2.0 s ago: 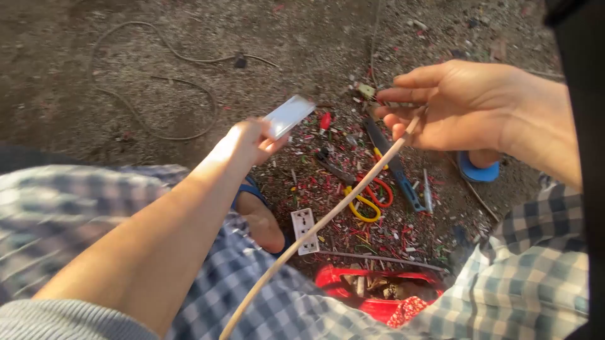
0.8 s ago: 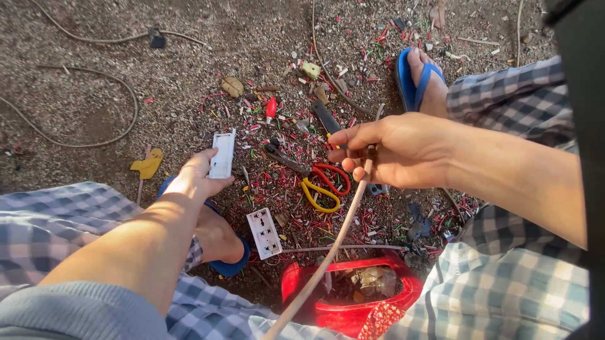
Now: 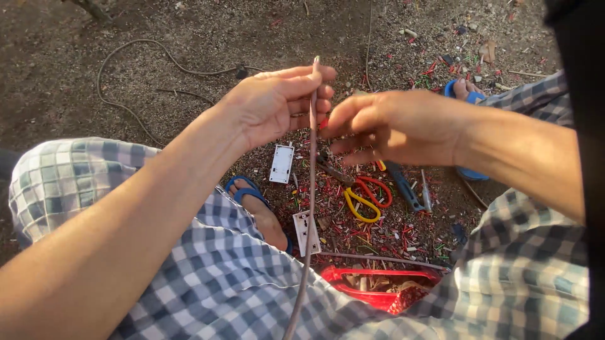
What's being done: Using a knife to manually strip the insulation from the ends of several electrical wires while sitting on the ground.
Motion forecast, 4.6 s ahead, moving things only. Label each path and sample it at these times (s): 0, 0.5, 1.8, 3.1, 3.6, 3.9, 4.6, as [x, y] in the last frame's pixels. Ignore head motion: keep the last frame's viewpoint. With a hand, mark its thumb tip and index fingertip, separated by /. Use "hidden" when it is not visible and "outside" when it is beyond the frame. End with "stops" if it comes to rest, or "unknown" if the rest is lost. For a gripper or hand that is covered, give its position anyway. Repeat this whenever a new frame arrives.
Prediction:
grey-brown electrical cable: [312, 203] [286, 214] [286, 227] [283, 224] [273, 214] stops
knife with blue handle: [394, 172] [394, 172] [389, 162] [374, 83] [357, 100] [359, 107] [347, 134]
left hand: [316, 75]/[330, 73] [327, 115]/[337, 116] [301, 130]/[310, 132] [312, 110]/[327, 108] [305, 96]/[318, 99] [306, 100]/[321, 107] [312, 105]/[321, 111]
right hand: [353, 125]/[338, 124] [340, 103]/[336, 100] [386, 202]/[391, 203] [360, 102]/[347, 94] [352, 101]/[341, 115] [355, 70]/[335, 95] [328, 111]/[319, 98]

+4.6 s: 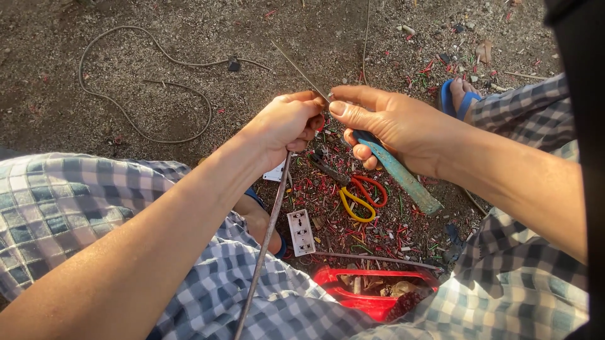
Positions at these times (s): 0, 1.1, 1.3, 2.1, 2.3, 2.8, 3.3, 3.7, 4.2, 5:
grey-brown electrical cable: [275, 212] [271, 210] [271, 211] [270, 212] [270, 212] [268, 212] [274, 212] [280, 212] [272, 212] [263, 213]
left hand: [321, 103]/[330, 108] [314, 81]/[322, 107] [316, 81]/[322, 110] [317, 85]/[324, 111] [319, 86]/[326, 114] [321, 90]/[325, 119] [308, 68]/[329, 113] [286, 70]/[328, 106] [319, 99]/[329, 106] [321, 108]/[326, 119]
right hand: [338, 109]/[328, 95] [341, 105]/[332, 93] [339, 106]/[333, 94] [336, 115]/[335, 100] [335, 116]/[335, 101] [336, 120]/[336, 105] [334, 113]/[330, 95] [339, 104]/[329, 92] [340, 104]/[329, 89] [338, 108]/[330, 102]

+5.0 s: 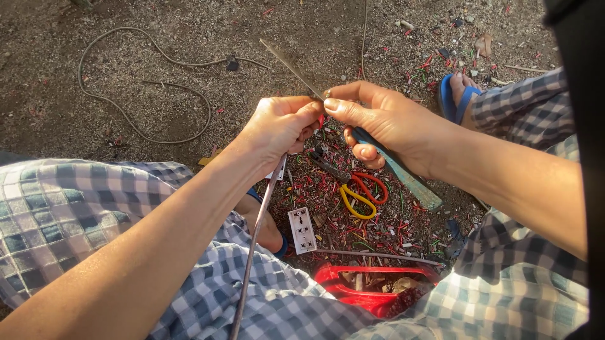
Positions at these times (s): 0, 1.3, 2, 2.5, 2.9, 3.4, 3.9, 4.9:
grey-brown electrical cable: [261, 213] [251, 215] [250, 215] [242, 223] [241, 223] [240, 224] [243, 225] [267, 213]
knife with blue handle: [352, 127] [403, 95] [368, 118] [366, 122] [367, 124] [367, 123] [364, 128] [354, 132]
left hand: [319, 106]/[324, 118] [318, 100]/[323, 108] [316, 111]/[318, 115] [316, 110]/[308, 111] [316, 109]/[308, 110] [314, 109]/[309, 109] [318, 111]/[315, 106] [313, 104]/[323, 115]
right hand: [335, 106]/[328, 101] [393, 61]/[395, 75] [351, 87]/[335, 99] [348, 91]/[352, 118] [345, 93]/[360, 123] [345, 92]/[360, 123] [342, 97]/[355, 127] [336, 110]/[327, 100]

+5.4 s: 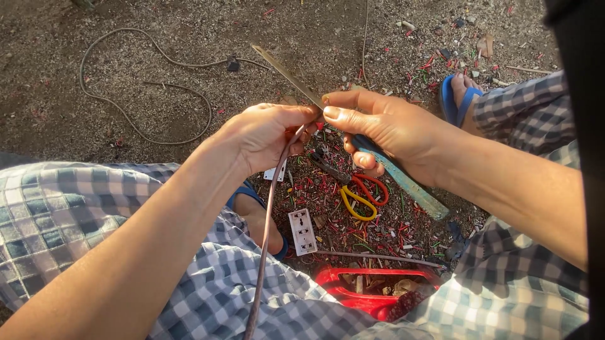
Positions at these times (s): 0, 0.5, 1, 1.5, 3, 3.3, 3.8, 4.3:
knife with blue handle: [351, 135] [349, 134] [347, 133] [347, 132] [364, 129] [358, 142] stops
right hand: [333, 116]/[322, 105] [333, 114]/[326, 105] [330, 117]/[331, 107] [327, 121]/[325, 108] [344, 107]/[333, 110] [337, 123]/[324, 106] [335, 131]/[326, 103] [333, 135]/[324, 116]

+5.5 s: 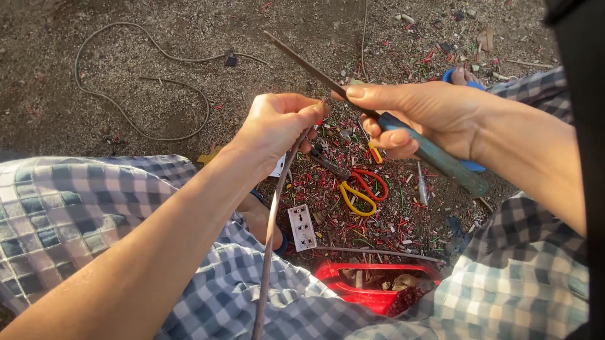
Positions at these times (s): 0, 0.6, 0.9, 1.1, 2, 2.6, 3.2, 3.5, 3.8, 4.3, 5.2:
knife with blue handle: [377, 116] [368, 133] [367, 135] [366, 134] [360, 130] [360, 137] [398, 99] [378, 130] [365, 141] stops
left hand: [323, 109]/[327, 114] [316, 117]/[329, 116] [315, 118]/[325, 119] [317, 116]/[325, 119] [316, 115]/[327, 122] [313, 93]/[325, 116] [310, 101]/[328, 116] [317, 111]/[328, 117] [319, 115]/[326, 122] [315, 117]/[321, 125] [312, 111]/[318, 112]
right hand: [357, 94]/[352, 104] [348, 122]/[329, 104] [347, 122]/[326, 106] [346, 122]/[325, 103] [342, 113]/[333, 96] [336, 123]/[328, 111] [379, 71]/[375, 84] [354, 105]/[345, 108] [343, 125]/[328, 109] [341, 131]/[327, 104] [343, 123]/[325, 99]

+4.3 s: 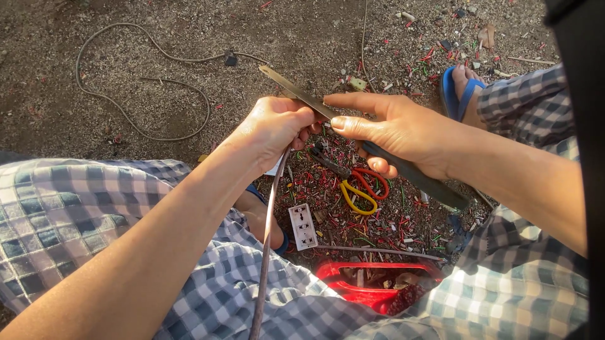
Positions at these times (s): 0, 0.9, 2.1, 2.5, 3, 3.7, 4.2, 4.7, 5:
knife with blue handle: [362, 141] [361, 137] [362, 135] [382, 113] [364, 133] [359, 135] [382, 109] [361, 136] [361, 136]
left hand: [314, 114]/[321, 122] [312, 108]/[317, 109] [314, 109]/[320, 114] [315, 102]/[329, 107] [316, 107]/[322, 111] [316, 97]/[320, 111] [315, 93]/[323, 105] [319, 104]/[323, 112] [314, 104]/[319, 114]
right hand: [340, 128]/[326, 101] [342, 120]/[324, 96] [341, 123]/[328, 106] [360, 80]/[346, 93] [343, 117]/[326, 100] [341, 119]/[325, 102] [365, 78]/[360, 83] [340, 119]/[326, 96] [339, 116]/[325, 97]

